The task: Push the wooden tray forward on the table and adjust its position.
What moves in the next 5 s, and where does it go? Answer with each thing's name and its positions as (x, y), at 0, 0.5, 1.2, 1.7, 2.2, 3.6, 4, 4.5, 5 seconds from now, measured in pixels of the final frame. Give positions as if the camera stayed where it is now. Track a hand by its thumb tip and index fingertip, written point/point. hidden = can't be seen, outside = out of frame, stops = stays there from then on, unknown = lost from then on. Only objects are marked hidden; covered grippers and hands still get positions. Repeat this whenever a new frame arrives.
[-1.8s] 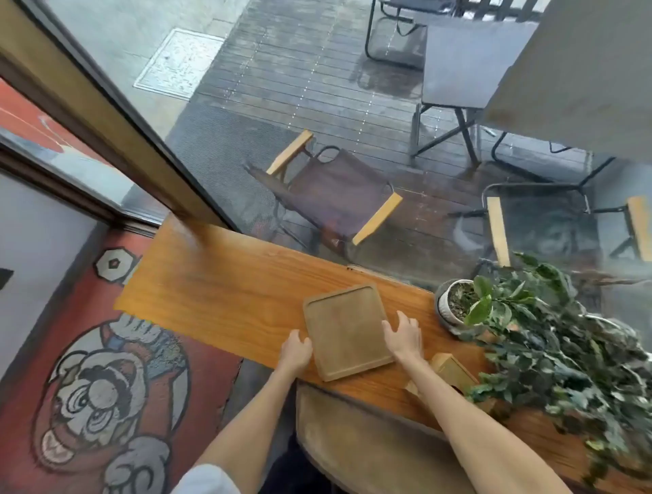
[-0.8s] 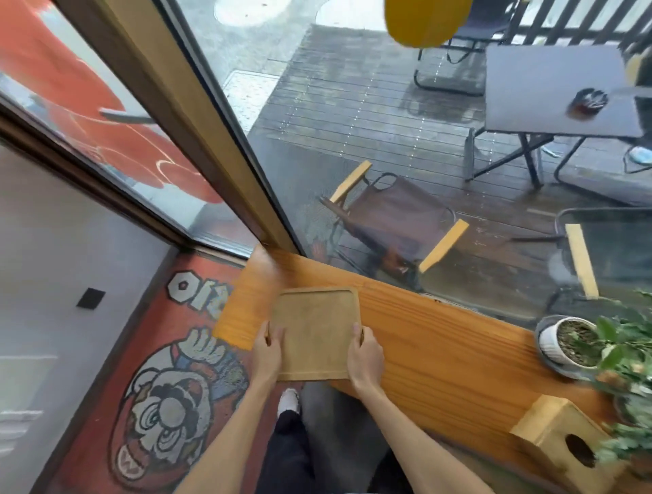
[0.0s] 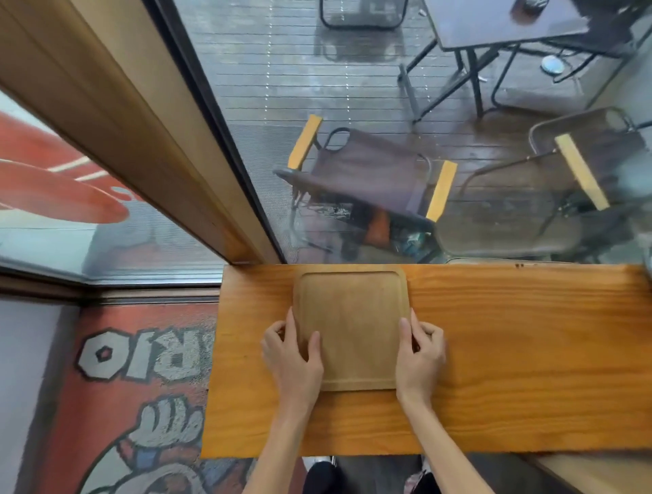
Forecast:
left hand: (316, 332)/(289, 309) (320, 394)/(310, 351) (318, 392)/(311, 351) (315, 391)/(308, 349) (313, 389)/(306, 350) (313, 391)/(306, 348) (314, 392)/(307, 348) (315, 396)/(308, 351) (359, 412)/(352, 359)
right hand: (404, 324)/(413, 311) (386, 380)/(400, 339) (381, 386)/(396, 339) (381, 387)/(395, 339) (380, 387)/(395, 339) (380, 386)/(396, 339) (381, 386)/(395, 340) (384, 386)/(396, 338) (542, 422)/(514, 399)

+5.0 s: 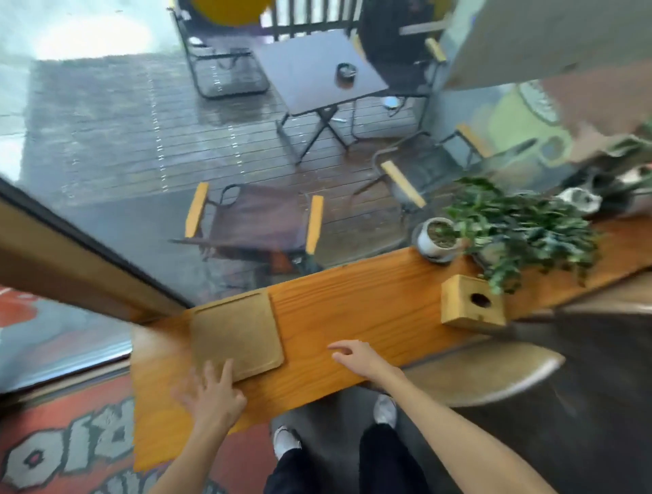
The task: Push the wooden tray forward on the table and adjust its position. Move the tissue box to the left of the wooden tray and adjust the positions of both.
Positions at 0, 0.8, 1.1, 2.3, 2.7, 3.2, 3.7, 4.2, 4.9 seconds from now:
wooden tissue box: (474, 303) (453, 312) (453, 311) (138, 368) (151, 360) (155, 350) (155, 346) (152, 345) (147, 345)
left hand: (236, 394)/(231, 363) (464, 310)/(442, 299) (456, 315)/(442, 295) (100, 380)/(101, 367) (109, 369)/(108, 360) (113, 350)/(122, 344) (110, 345)/(124, 341) (115, 343)/(125, 335) (115, 346)/(127, 338)
right hand: (334, 357)/(327, 351) (481, 305)/(483, 300) (479, 307)/(479, 303) (142, 371)/(160, 337) (151, 355)/(171, 333) (178, 334)/(196, 327) (221, 324)/(240, 308) (245, 327)/(268, 311) (242, 330)/(263, 310)

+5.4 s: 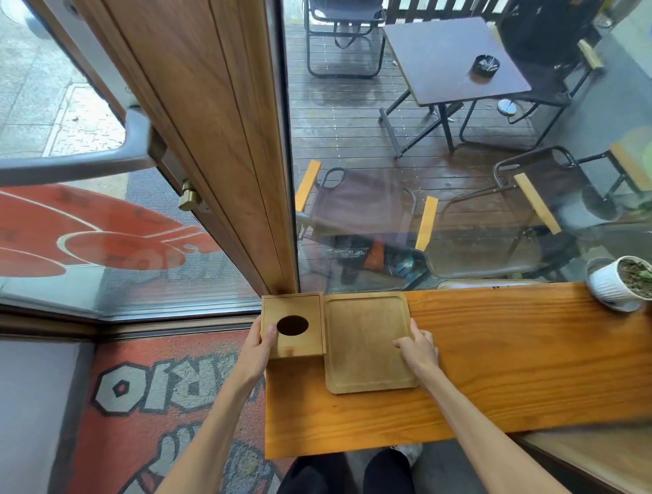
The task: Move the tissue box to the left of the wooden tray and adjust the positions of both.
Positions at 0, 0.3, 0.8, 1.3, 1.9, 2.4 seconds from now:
left hand: (276, 322)/(281, 315) (277, 321)/(279, 314) (279, 339)/(265, 323) (281, 342)/(271, 324) (278, 341)/(265, 323) (293, 361)/(270, 328)
right hand: (397, 339)/(411, 318) (397, 341)/(411, 319) (386, 375)/(419, 339) (386, 387)/(419, 340) (388, 388)/(420, 342) (396, 401)/(403, 356)

